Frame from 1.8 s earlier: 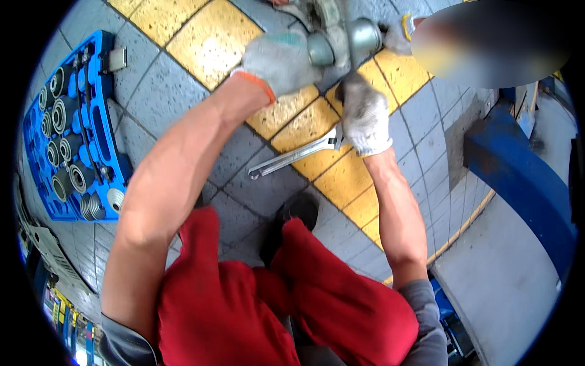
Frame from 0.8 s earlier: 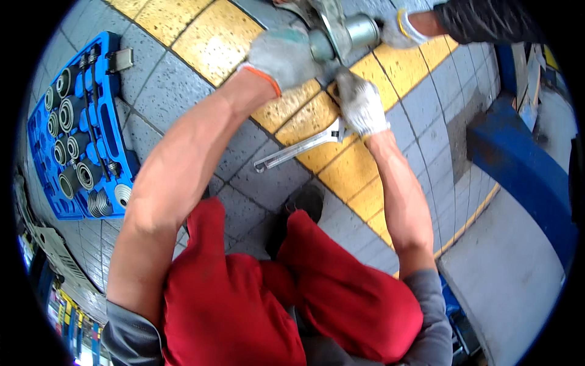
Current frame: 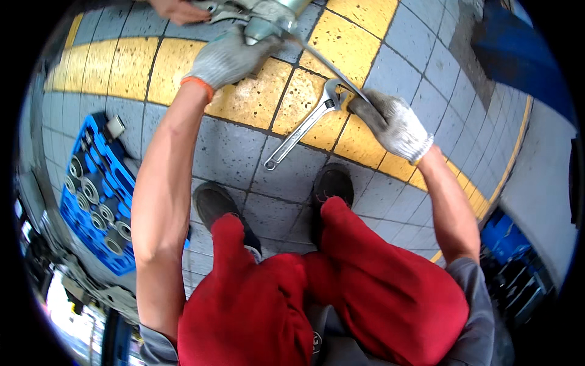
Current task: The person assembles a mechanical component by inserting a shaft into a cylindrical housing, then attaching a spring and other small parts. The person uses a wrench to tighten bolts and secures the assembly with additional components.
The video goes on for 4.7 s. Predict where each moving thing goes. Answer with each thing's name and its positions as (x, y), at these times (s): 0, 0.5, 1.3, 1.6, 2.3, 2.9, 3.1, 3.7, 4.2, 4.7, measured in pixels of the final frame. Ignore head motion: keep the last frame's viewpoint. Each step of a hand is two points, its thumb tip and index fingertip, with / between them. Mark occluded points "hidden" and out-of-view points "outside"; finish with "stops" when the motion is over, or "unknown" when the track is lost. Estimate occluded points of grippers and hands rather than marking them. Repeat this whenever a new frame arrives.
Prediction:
silver combination wrench: (335, 70) (333, 107) (332, 70) (338, 76) (334, 70) (367, 70) (369, 69) (374, 78) stops
metal bracket with cylindrical bushing press assembly: (272, 14) (265, 15) (261, 16) (263, 15) (263, 14) (262, 14) (261, 14) (259, 18) (271, 30) (307, 33)
left hand: (283, 46)/(245, 35) (280, 39)/(241, 33) (276, 38)/(234, 29) (266, 61)/(235, 39) (275, 46)/(237, 35) (273, 39)/(232, 26) (274, 37)/(235, 25) (266, 48)/(232, 28) (270, 65)/(244, 54) (302, 81)/(268, 76)
right hand: (355, 103)/(355, 102) (358, 134)/(360, 136) (353, 104)/(350, 101) (361, 110)/(356, 104) (351, 104)/(345, 102) (372, 97)/(376, 92) (366, 80)/(380, 62) (283, 34)/(286, 20) (290, 54)/(278, 35) (333, 60)/(295, 32)

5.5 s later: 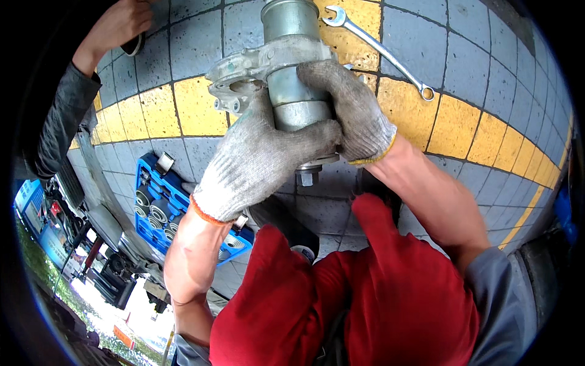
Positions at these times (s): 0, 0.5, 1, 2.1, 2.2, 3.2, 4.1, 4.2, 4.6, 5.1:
metal bracket with cylindrical bushing press assembly: (291, 64) (286, 69) (287, 97) (288, 62) (290, 62) (278, 106) (244, 129) (246, 127) (262, 104) (259, 96)
left hand: (324, 133)/(292, 105) (327, 143)/(294, 104) (337, 178)/(301, 129) (240, 65)/(266, 60) (242, 50)/(272, 63) (223, 68)/(254, 71) (170, 126)/(229, 103) (172, 132)/(245, 118) (254, 151)/(292, 125) (285, 162)/(281, 125)
right hand: (302, 77)/(287, 76) (316, 62)/(288, 67) (318, 96)/(287, 78) (309, 61)/(295, 49) (313, 45)/(303, 49) outside/(298, 85) (255, 124)/(256, 58) (243, 122)/(239, 62) (271, 98)/(264, 79) (276, 99)/(269, 66)

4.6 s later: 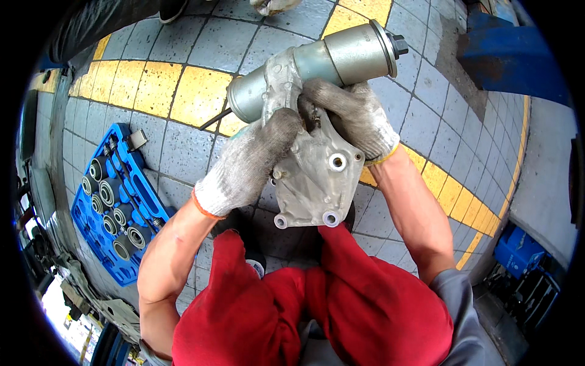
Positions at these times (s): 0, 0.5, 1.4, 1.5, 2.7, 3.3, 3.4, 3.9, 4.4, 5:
metal bracket with cylindrical bushing press assembly: (297, 91) (296, 86) (287, 99) (285, 103) (294, 126) (290, 128) (288, 127) (277, 132) (280, 126) (280, 123)
left hand: (287, 116)/(301, 121) (302, 135)/(288, 122) (297, 174)/(273, 125) (296, 174)/(270, 122) (271, 176)/(265, 123) (269, 176)/(264, 127) (268, 174)/(262, 128) (249, 183)/(252, 134) (262, 183)/(256, 138) (253, 167)/(257, 141)
right hand: (309, 88)/(303, 78) (318, 87)/(310, 71) (314, 143)/(323, 85) (327, 140)/(326, 92) (304, 160)/(292, 130) (295, 162)/(299, 142) (294, 161)/(304, 144) (296, 157)/(289, 139) (301, 137)/(293, 139) (360, 93)/(332, 95)

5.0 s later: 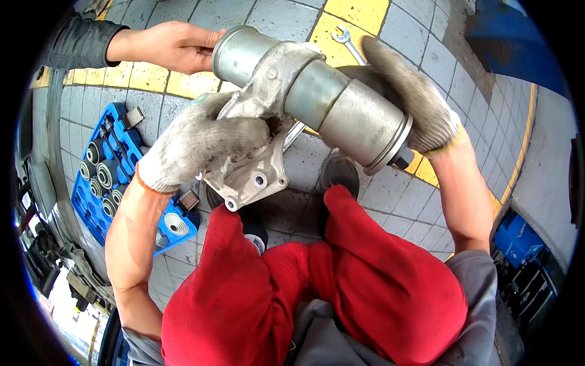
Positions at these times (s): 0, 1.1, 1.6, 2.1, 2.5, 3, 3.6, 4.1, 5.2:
metal bracket with cylindrical bushing press assembly: (282, 88) (258, 64) (238, 64) (234, 73) (234, 77) (230, 77) (222, 73) (224, 65) (230, 70)
left hand: (253, 135)/(257, 109) (256, 93)/(257, 95) (230, 96)/(241, 90) (229, 103)/(229, 95) (237, 110)/(228, 100) (230, 107)/(228, 106) (202, 100)/(215, 88) (215, 97)/(222, 93) (227, 99)/(226, 96)
right hand: (368, 57)/(337, 60) (370, 65)/(359, 97) (348, 53)/(335, 81) (323, 67)/(321, 87) (331, 61)/(325, 98) (321, 71)/(318, 96) (309, 75)/(311, 94) (329, 53)/(316, 100) (343, 57)/(328, 61)

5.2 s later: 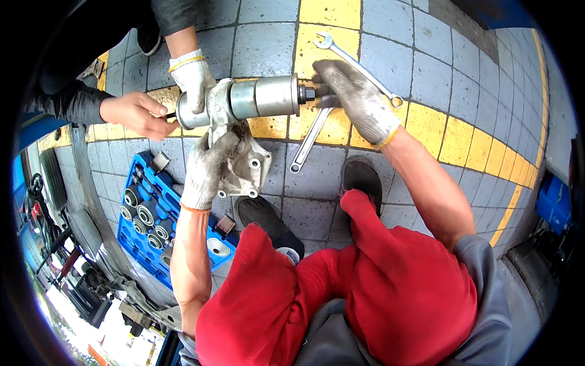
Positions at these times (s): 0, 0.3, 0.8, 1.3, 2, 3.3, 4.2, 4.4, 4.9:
metal bracket with cylindrical bushing press assembly: (227, 110) (227, 108) (236, 111) (248, 122) (266, 126) (272, 131) (273, 126) (275, 122) (280, 108)
left hand: (232, 135)/(233, 130) (234, 134)/(233, 128) (246, 142)/(230, 128) (264, 163)/(236, 132) (268, 172)/(245, 148) (274, 185)/(251, 148) (279, 165)/(256, 136) (280, 156)/(262, 136) (288, 135)/(264, 128)
right hand: (322, 68)/(315, 73) (307, 90)/(305, 79) (308, 90)/(309, 77) (275, 143)/(273, 107) (297, 153)/(288, 99) (298, 162)/(298, 113) (291, 147)/(293, 114) (296, 139)/(292, 97) (299, 119)/(297, 87)

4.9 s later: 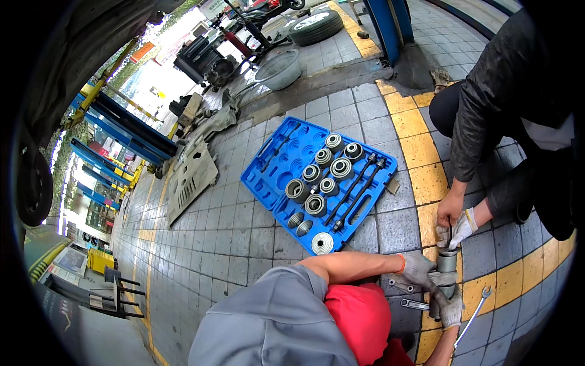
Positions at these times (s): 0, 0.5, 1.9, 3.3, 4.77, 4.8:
metal bracket with cylindrical bushing press assembly: (442, 278) (436, 277) (429, 284) (438, 283) (442, 280) (442, 280)
left hand: (431, 291)/(428, 270) (420, 289)/(423, 274) (413, 295)/(423, 273) (417, 293)/(424, 269) stops
right hand: (436, 293)/(453, 282) (426, 295)/(449, 286) (418, 303)/(432, 291) (423, 311)/(442, 290) (446, 299)/(442, 291) (447, 299)/(442, 292)

